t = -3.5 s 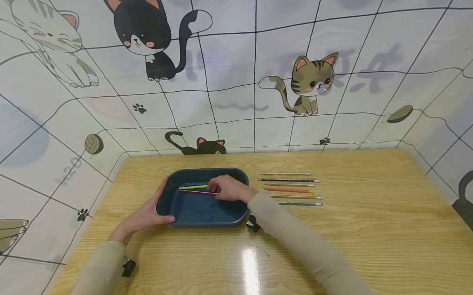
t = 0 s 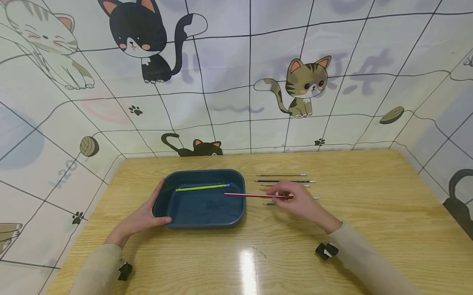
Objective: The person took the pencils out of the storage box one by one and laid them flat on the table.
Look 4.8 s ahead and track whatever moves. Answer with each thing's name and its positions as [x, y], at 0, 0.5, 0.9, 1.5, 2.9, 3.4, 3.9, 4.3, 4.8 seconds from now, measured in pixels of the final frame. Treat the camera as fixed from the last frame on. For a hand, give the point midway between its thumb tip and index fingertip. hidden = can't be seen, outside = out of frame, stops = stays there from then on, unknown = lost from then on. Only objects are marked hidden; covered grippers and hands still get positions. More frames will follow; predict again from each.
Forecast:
dark red pencil: [259, 196] [281, 198] [290, 203] [295, 207] [296, 212] stops
right hand: [272, 198] [295, 202] [304, 205] [308, 208] [303, 206] [290, 204] [270, 199] [254, 194] [236, 190]

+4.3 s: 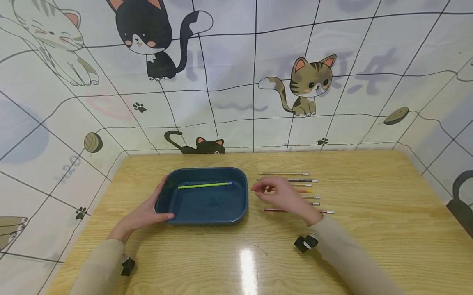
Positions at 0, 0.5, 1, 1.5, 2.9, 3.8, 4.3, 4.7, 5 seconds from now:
right hand: [257, 193] [239, 189] [225, 187] [216, 187] [214, 191] [210, 191] [209, 187] [210, 184] [212, 180]

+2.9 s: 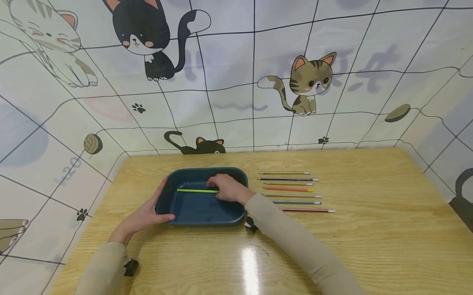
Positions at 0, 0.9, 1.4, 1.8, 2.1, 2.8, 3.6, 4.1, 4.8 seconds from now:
lime green pencil: [205, 191] [203, 190] [204, 186] [203, 184] [203, 180] [214, 179] [244, 179] [258, 186] [283, 198]
right hand: [214, 191] [210, 191] [209, 187] [210, 184] [212, 180] [226, 178] [256, 180] [271, 186] [297, 198]

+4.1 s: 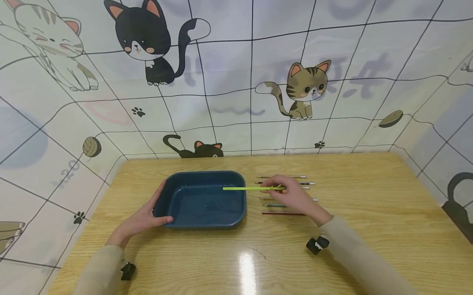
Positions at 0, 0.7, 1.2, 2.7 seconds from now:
lime green pencil: [256, 188] [280, 200] [295, 210] [291, 219]
right hand: [268, 189] [294, 201] [303, 211] [308, 222]

